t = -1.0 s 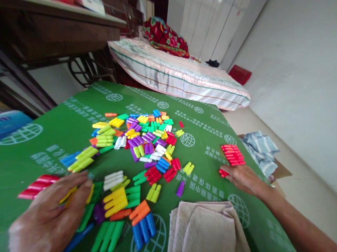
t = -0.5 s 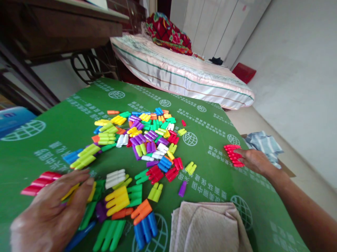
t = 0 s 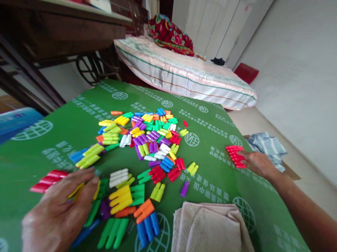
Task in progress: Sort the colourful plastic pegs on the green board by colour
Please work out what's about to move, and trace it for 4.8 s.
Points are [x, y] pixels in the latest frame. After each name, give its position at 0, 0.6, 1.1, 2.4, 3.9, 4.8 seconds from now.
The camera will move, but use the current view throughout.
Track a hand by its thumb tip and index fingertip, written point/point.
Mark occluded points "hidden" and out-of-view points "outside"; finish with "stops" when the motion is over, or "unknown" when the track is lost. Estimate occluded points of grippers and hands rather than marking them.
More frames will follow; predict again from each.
red peg block: [240, 165] [246, 170] stops
left hand: [100, 183]/[97, 174] [101, 191]/[103, 185] [104, 193]/[106, 186] [114, 198]/[120, 191] [119, 194]/[123, 189] [115, 208]/[122, 204]
right hand: [246, 161]/[242, 158] [202, 161]/[198, 157] [166, 135]/[166, 132] [144, 164]/[141, 157] [138, 190]/[133, 189] [104, 168]/[100, 154]

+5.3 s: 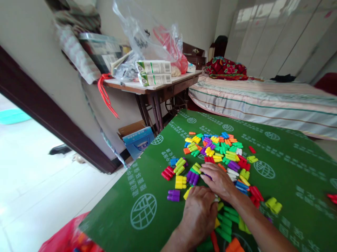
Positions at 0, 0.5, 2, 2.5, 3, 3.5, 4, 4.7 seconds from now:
left hand: [215, 204]/[216, 205] [216, 204]/[218, 204] [203, 247]/[206, 227] [206, 244]/[209, 226] [208, 240]/[208, 220] [208, 238]/[207, 215] [208, 236]/[207, 213] [206, 240]/[208, 215]
right hand: [203, 174]/[197, 170] [239, 190]/[233, 184] [257, 205]/[251, 200] [259, 205]/[253, 200] [259, 203]/[252, 199] [251, 204]/[242, 199] [243, 207]/[236, 199] [221, 230]/[217, 209]

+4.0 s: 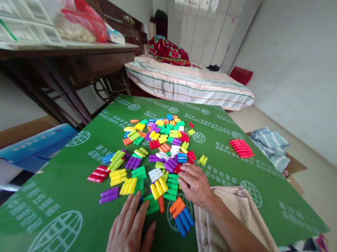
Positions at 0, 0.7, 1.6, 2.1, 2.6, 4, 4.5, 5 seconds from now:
orange two-peg block: [177, 206] [177, 206] [177, 206] [177, 206] [177, 209] [183, 197] [202, 175] [185, 184]
blue three-peg block: [184, 221] [184, 221] [184, 221] [184, 221] [184, 221] [184, 221] [184, 221] [180, 208]
left hand: [151, 223]/[148, 202] [149, 228]/[148, 204] [149, 229]/[145, 205] [148, 225]/[146, 201] [149, 223]/[146, 199] [147, 225]/[146, 200] [164, 229]/[151, 198] [176, 214]/[176, 191]
right hand: [179, 179]/[175, 175] [162, 209]/[158, 193] [178, 183]/[175, 177] [175, 210]/[174, 207] [179, 212]/[178, 209] [182, 199]/[184, 198] [200, 178]/[202, 175] [186, 185]/[186, 181]

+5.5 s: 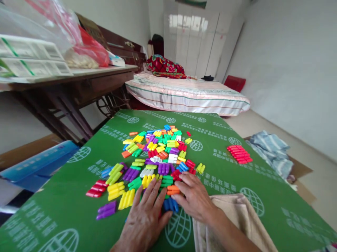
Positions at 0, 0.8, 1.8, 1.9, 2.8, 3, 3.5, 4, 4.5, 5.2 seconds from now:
small red peg block: hidden [189, 176] [230, 161] [230, 161] [229, 165] stops
red three-peg block: [178, 179] [178, 179] [178, 179] [178, 179] [178, 179] [181, 176] [187, 168] [212, 157] [215, 153] [226, 154]
left hand: [168, 209]/[169, 190] [169, 211]/[168, 191] [170, 208]/[168, 189] [170, 207]/[168, 188] [169, 211]/[169, 191] [171, 213]/[169, 192] [172, 214]/[169, 193] [170, 208]/[168, 189] [170, 208]/[168, 188] [174, 204]/[169, 189]
right hand: [174, 195]/[174, 187] [191, 181]/[188, 177] [230, 163]/[231, 161] [231, 163]/[232, 161] [199, 173]/[195, 168] [181, 183]/[171, 179] [188, 171]/[181, 168] [215, 158]/[215, 155] [216, 157]/[212, 156] [226, 157]/[224, 156]

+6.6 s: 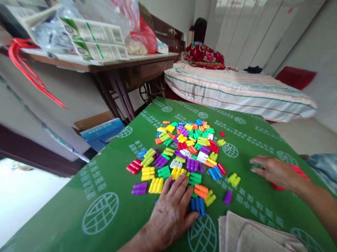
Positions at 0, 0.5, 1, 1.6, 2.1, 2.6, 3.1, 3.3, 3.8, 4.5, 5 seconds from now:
red three-peg block: [182, 146] [182, 146] [182, 146] [181, 147] [179, 148] [184, 159] [185, 159] [186, 159] [194, 156] [181, 179] [199, 183]
lime green peg block: [148, 157] [148, 157] [148, 157] [148, 157] [148, 157] [150, 156] [160, 169] stops
left hand: [193, 214]/[195, 190] [194, 215]/[195, 190] [194, 216]/[193, 191] [194, 214]/[193, 193] [194, 215]/[193, 195] [166, 178]/[161, 167] [172, 190]/[170, 179] [172, 190]/[171, 180] [171, 189]/[171, 183] [174, 190]/[176, 183] [151, 160]/[150, 159]
right hand: [253, 170]/[248, 167] [189, 151]/[190, 154] [183, 157]/[189, 164] [180, 150]/[184, 152] [181, 150]/[182, 150] [182, 163]/[185, 160] [184, 162]/[186, 162] [184, 161]/[186, 162] [194, 153]/[195, 153] [186, 178]/[184, 179] [202, 181]/[201, 184]

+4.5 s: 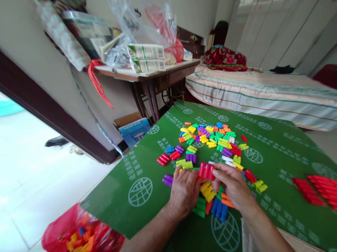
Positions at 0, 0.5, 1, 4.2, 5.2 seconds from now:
red three-peg block: [206, 172] [223, 177] [249, 189] [253, 191] hidden
red two-peg block: [175, 155] [177, 151] [184, 146] hidden hidden
left hand: [200, 180]/[201, 174] [179, 153]/[177, 152] [189, 148]/[185, 146] [209, 207]/[213, 199] [194, 217]/[199, 202]
right hand: [213, 170]/[209, 172] [227, 175]/[225, 178] [253, 185]/[251, 191] [288, 185]/[278, 176] [231, 185]/[226, 186]

